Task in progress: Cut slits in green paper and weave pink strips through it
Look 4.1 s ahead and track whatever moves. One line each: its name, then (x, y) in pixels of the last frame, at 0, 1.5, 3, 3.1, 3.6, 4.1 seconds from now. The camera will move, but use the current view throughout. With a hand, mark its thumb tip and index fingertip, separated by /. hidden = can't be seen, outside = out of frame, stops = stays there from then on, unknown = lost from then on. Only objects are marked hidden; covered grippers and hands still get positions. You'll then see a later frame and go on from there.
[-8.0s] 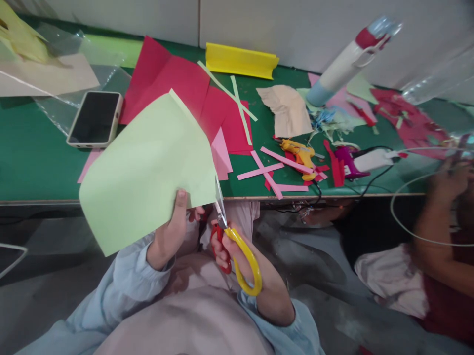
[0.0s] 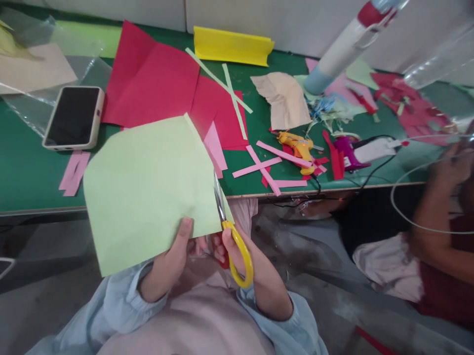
right hand: (220, 230)/(218, 237) (216, 232)/(212, 243) (211, 236)/(212, 247) (211, 235)/(210, 247) (213, 229)/(216, 254) (213, 232)/(214, 248)

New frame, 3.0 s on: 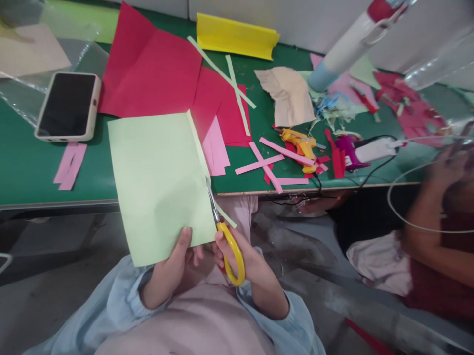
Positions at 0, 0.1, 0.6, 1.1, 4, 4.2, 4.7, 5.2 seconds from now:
light green paper sheet: (162, 184) (164, 185) (167, 190) (167, 191) (168, 199) (169, 199) (181, 189) (193, 180)
scissors with yellow and red handles: (223, 233) (224, 234) (226, 232) (224, 232) (225, 227) (225, 227) (225, 227) (243, 215)
left hand: (191, 226)/(198, 259) (191, 227)/(198, 260) (192, 234)/(196, 269) (192, 235)/(197, 271) (199, 246)/(200, 280) (201, 246)/(201, 282) unknown
right hand: (213, 233)/(213, 243) (213, 232)/(211, 243) (216, 227)/(218, 251) (216, 229)/(215, 245) (217, 226)/(216, 238) (217, 225)/(215, 236) (218, 224)/(214, 229) (236, 206)/(233, 216)

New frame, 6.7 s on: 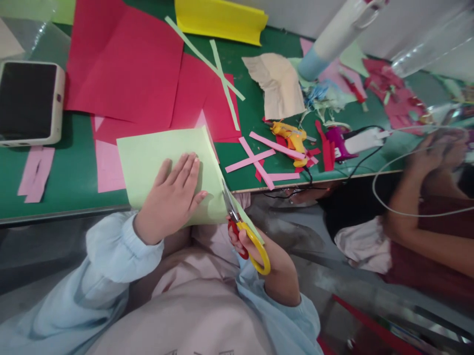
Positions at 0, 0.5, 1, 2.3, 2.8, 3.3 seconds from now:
light green paper sheet: (174, 177) (172, 179) (173, 181) (173, 187) stops

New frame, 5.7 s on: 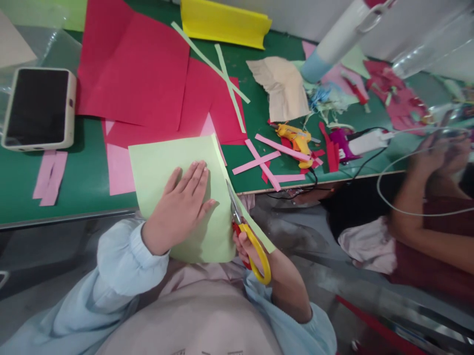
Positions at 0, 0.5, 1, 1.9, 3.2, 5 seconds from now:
light green paper sheet: (184, 194) (184, 195) (184, 200) (183, 200) (183, 202) (182, 206)
left hand: (214, 200)/(209, 170) (213, 199)/(210, 169) (215, 207)/(212, 176) (216, 208)/(214, 176) (216, 208)/(212, 177) (216, 215)/(214, 183)

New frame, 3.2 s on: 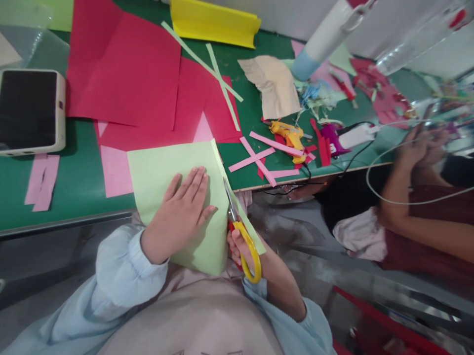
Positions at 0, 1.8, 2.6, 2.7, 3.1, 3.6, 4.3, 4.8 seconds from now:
left hand: (214, 206)/(209, 176) (215, 212)/(212, 181) (215, 215)/(213, 183) (217, 218)/(213, 186) (216, 220)/(217, 190) (216, 221)/(220, 194) stops

